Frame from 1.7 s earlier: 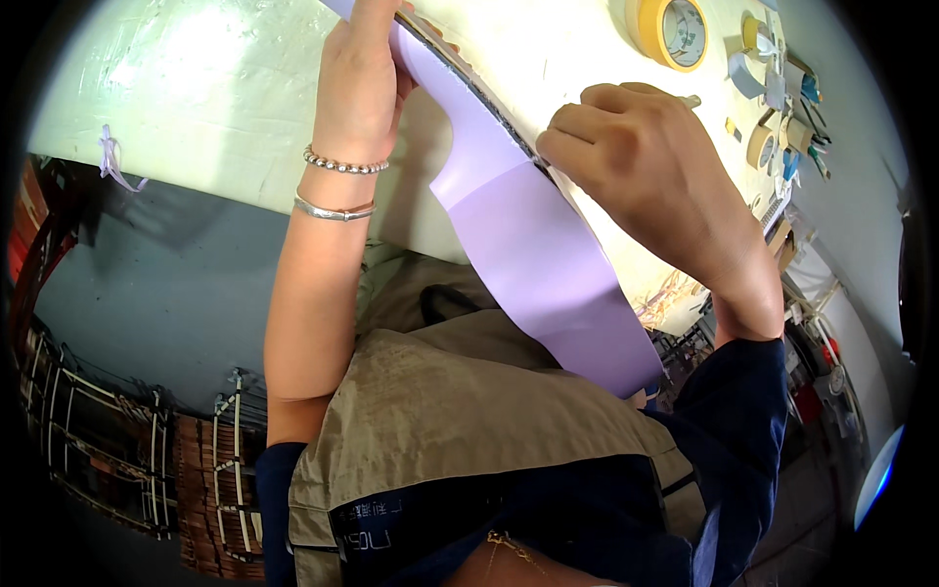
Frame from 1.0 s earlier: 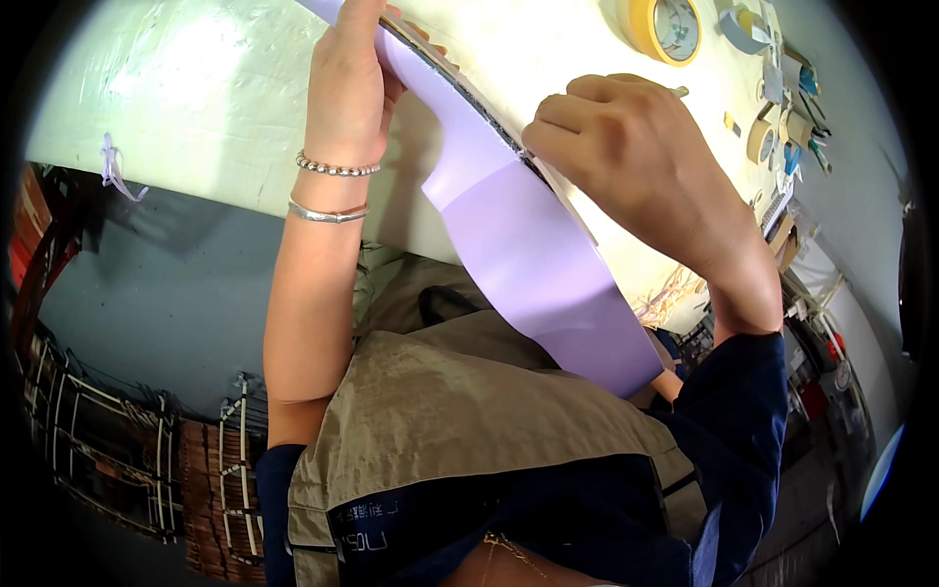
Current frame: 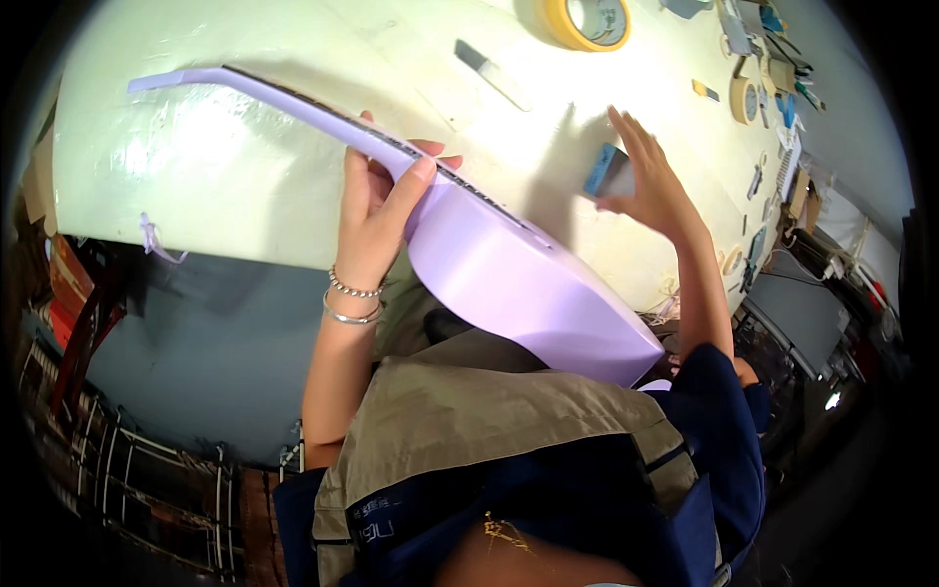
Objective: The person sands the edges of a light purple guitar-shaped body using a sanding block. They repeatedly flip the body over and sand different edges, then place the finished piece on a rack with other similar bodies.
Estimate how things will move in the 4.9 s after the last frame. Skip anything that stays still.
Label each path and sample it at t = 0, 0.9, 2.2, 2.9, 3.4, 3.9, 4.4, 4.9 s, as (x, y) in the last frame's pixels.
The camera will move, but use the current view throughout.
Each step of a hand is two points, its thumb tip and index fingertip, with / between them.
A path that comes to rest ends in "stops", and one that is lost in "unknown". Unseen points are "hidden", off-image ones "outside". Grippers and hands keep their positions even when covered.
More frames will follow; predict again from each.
light purple ukulele: (467, 242) (462, 238) (457, 212) (463, 231) (469, 233) stops
gray and blue sanding block: (609, 172) (509, 169) (297, 56) (496, 41) (630, 136) stops
scraper knife with tape-wrapped handle: (490, 73) (490, 73) (490, 73) (490, 73) (547, 82) (471, 19) (487, 93) (444, 81)
left hand: (421, 163)/(379, 113) (339, 139)/(376, 108) (373, 139)/(411, 116) (362, 135)/(391, 107) (435, 153)/(389, 115) (407, 139)/(387, 112) (365, 152)/(398, 114) (360, 152)/(420, 123)
right hand: (599, 189)/(607, 120) (479, 160)/(466, 110) (245, 42)/(278, 21) outside (519, 86)/(538, 78) (463, 30)/(457, 7) (446, 122)/(431, 103) (410, 120)/(391, 111)

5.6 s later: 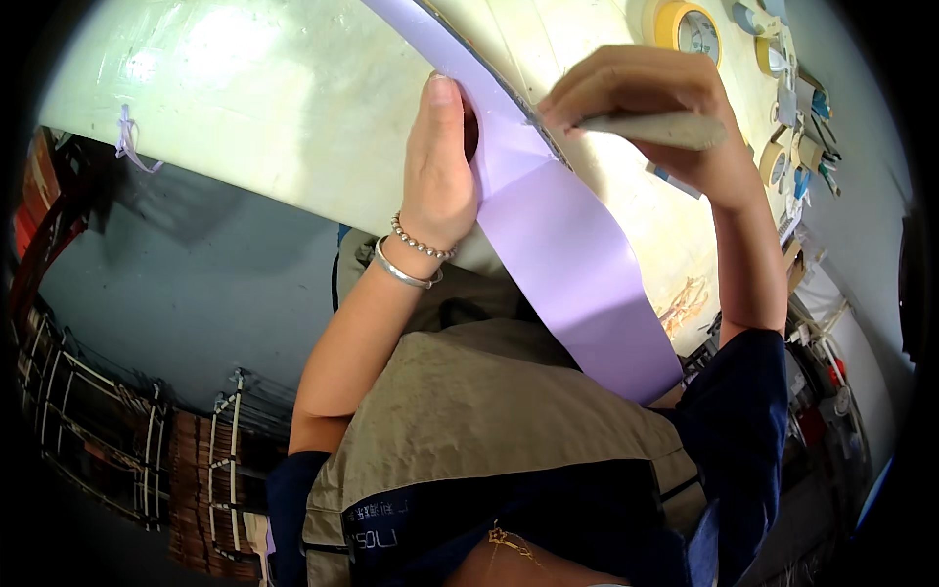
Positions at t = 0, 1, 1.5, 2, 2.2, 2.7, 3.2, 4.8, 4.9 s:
light purple ukulele: (531, 213) (530, 212) (527, 211) hidden outside outside (347, 14) (296, 1) (294, 1)
scraper knife with tape-wrapped handle: (638, 128) (654, 166) (712, 131) (809, 249) (757, 214) (594, 16) outside hidden hidden
left hand: (439, 89)/(454, 50) (430, 85)/(455, 51) (536, 138)/(464, 50) unknown
right hand: (581, 136)/(569, 117) (605, 164)/(592, 148) (658, 124)/(654, 103) (804, 226)/(802, 207) (744, 194)/(739, 175) (525, 16)/outside outside (648, 175)/(679, 129) (644, 173)/(680, 130)

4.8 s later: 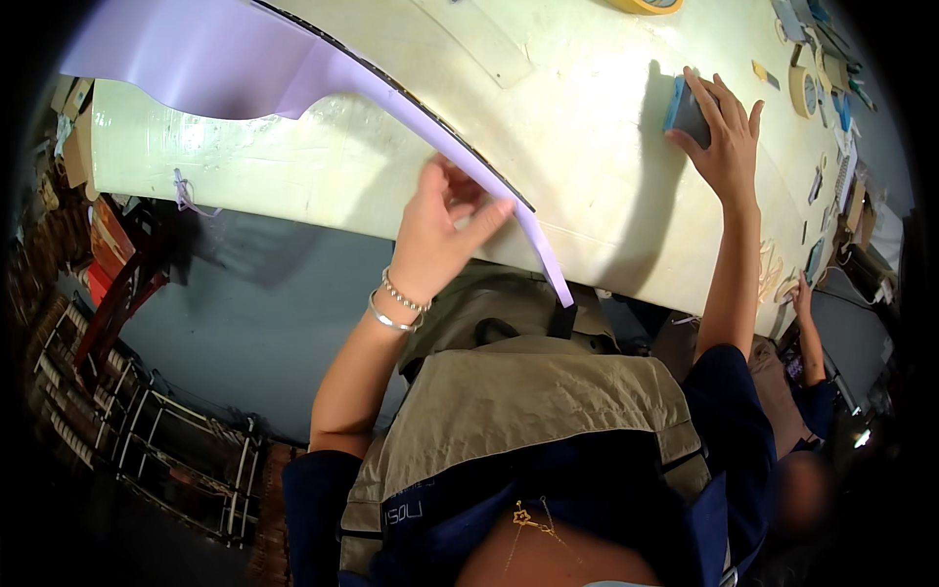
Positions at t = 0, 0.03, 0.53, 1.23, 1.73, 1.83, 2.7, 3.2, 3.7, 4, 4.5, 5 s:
light purple ukulele: (279, 66) (278, 66) (289, 61) (291, 75) (301, 72) (293, 76) (292, 71) (301, 76) (292, 73) stops
gray and blue sanding block: (691, 113) (690, 114) (578, 185) (562, 187) (469, 84) (414, 35) (480, 92) (510, 133) (630, 208) (647, 156) stops
scraper knife with tape-wrapped handle: hidden hidden hidden hidden outside outside outside outside outside outside outside (346, 29)
left hand: (495, 198)/(469, 153) (498, 218)/(471, 173) outside outside outside outside outside outside unknown
right hand: (673, 136)/(683, 76) (668, 134)/(684, 77) (568, 211)/(581, 128) (537, 210)/(550, 143) (428, 103)/(442, 31) (398, 82)/(412, 8) (443, 112)/(449, 40) (452, 123)/(461, 53) (610, 205)/(617, 148) (543, 14)/outside outside (385, 18)/(372, 20)

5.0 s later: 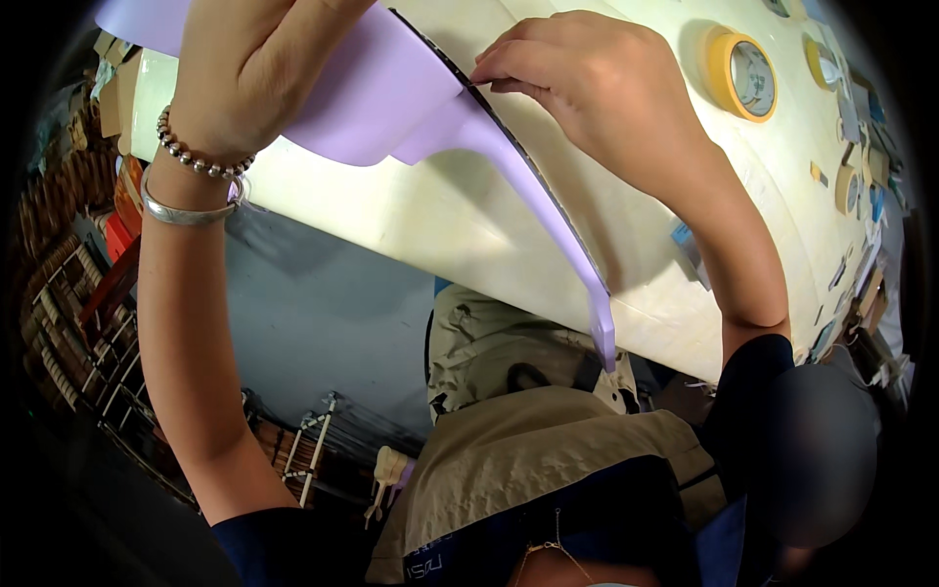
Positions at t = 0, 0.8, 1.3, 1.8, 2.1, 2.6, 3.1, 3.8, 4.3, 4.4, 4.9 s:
light purple ukulele: (403, 106) (417, 105) (419, 105) (421, 103) (406, 104) (478, 167) (528, 493) (548, 434) (537, 424) stops
scraper knife with tape-wrapped handle: (487, 82) (487, 77) (491, 81) (504, 87) (647, 102) stops
left hand: outside outside outside outside outside (416, 231)/(548, 240) (529, 499)/(541, 529) (535, 393)/(561, 391) (522, 355)/(537, 340) (531, 359)/(545, 346) (538, 379)/(548, 366)
right hand: (529, 81)/(511, 75) (528, 84)/(517, 79) (528, 86)/(517, 80) (538, 81)/(525, 75) (581, 171)/(584, 108) (542, 375)/(578, 366) (436, 553)/(462, 537) (539, 449)/(536, 448) (531, 446)/(524, 444) (526, 445)/(517, 442) (562, 448)/(557, 450)

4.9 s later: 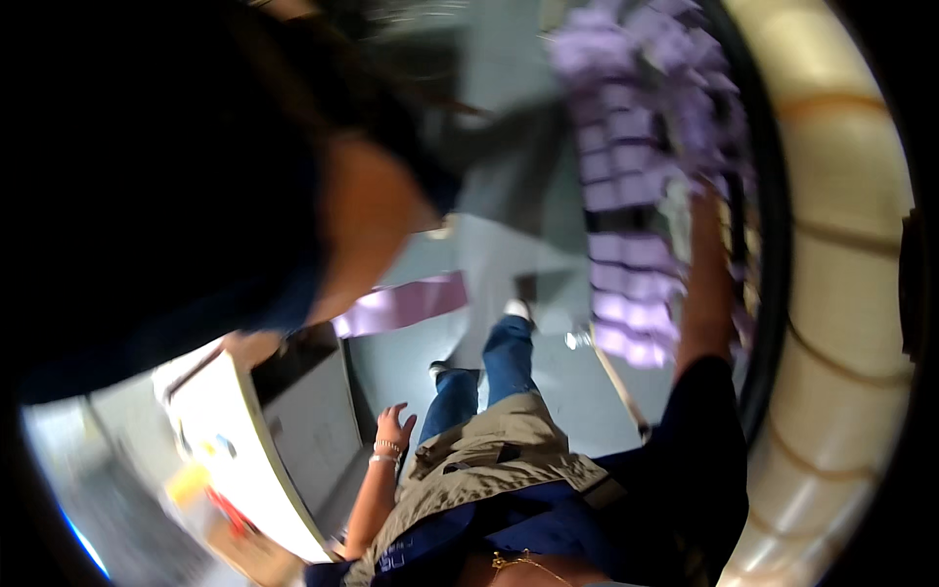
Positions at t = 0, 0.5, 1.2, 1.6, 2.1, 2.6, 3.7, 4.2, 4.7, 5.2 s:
light purple ukulele with taped fretboard: (638, 188) (635, 189) (537, 308) (403, 407) (309, 521) (302, 518) (277, 514) (279, 519) (276, 540) (271, 545)
left hand: (414, 418)/(405, 405) (436, 414)/(426, 405) (401, 410)/(397, 400) (411, 437)/(385, 401) (283, 573)/(290, 566) (294, 582)/(290, 574) (266, 580)/(260, 567) outside/(253, 586) outside outside
right hand: (670, 192)/(688, 187) (656, 157)/(668, 146) (529, 311)/(534, 292) (397, 451)/(383, 436) (289, 487)/(280, 454) (265, 476)/(274, 472) (240, 467)/(254, 465) (265, 477)/(259, 464) (235, 510)/(230, 489) (289, 582)/(281, 571)

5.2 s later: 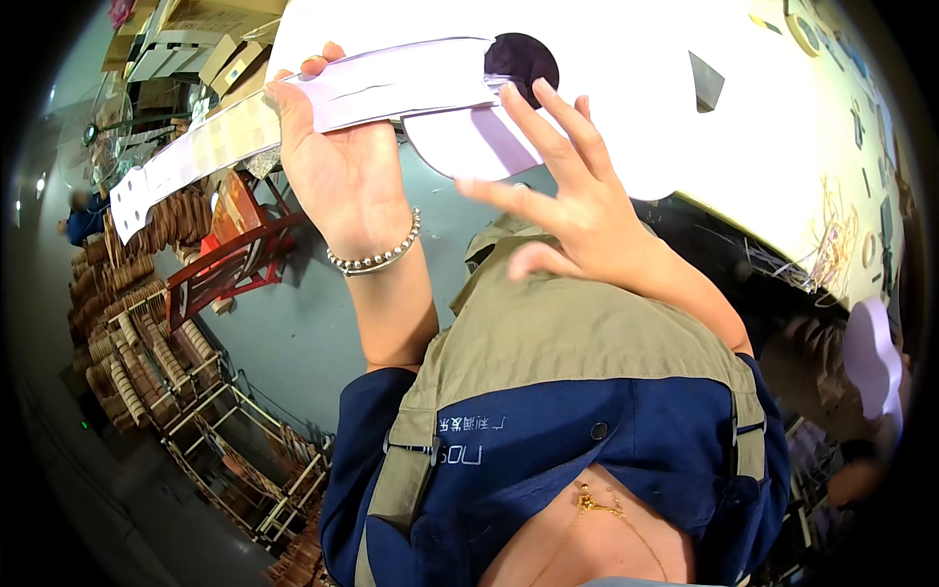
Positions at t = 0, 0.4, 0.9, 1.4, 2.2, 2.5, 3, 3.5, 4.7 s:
light purple ukulele with taped fretboard: (484, 81) (486, 92) (451, 113) (462, 155) (456, 117) (534, 72) (543, 63) (460, 92) (574, 118)
left hand: (265, 91)/(291, 76) (257, 157)/(247, 83) (302, 146)/(298, 134) (425, 159)/(441, 149) (320, 90)/(311, 87) (426, 14)/outside outside (328, 110)/(349, 99) (448, 101)/(465, 54)
right hand: (514, 275)/(492, 185) (657, 144)/(662, 104) (617, 163)/(644, 104) (565, 237)/(588, 75) (606, 150)/(649, 66) (620, 135)/(670, 54) (651, 109)/(681, 76) (680, 115)/(625, 85) (694, 171)/(696, 121)

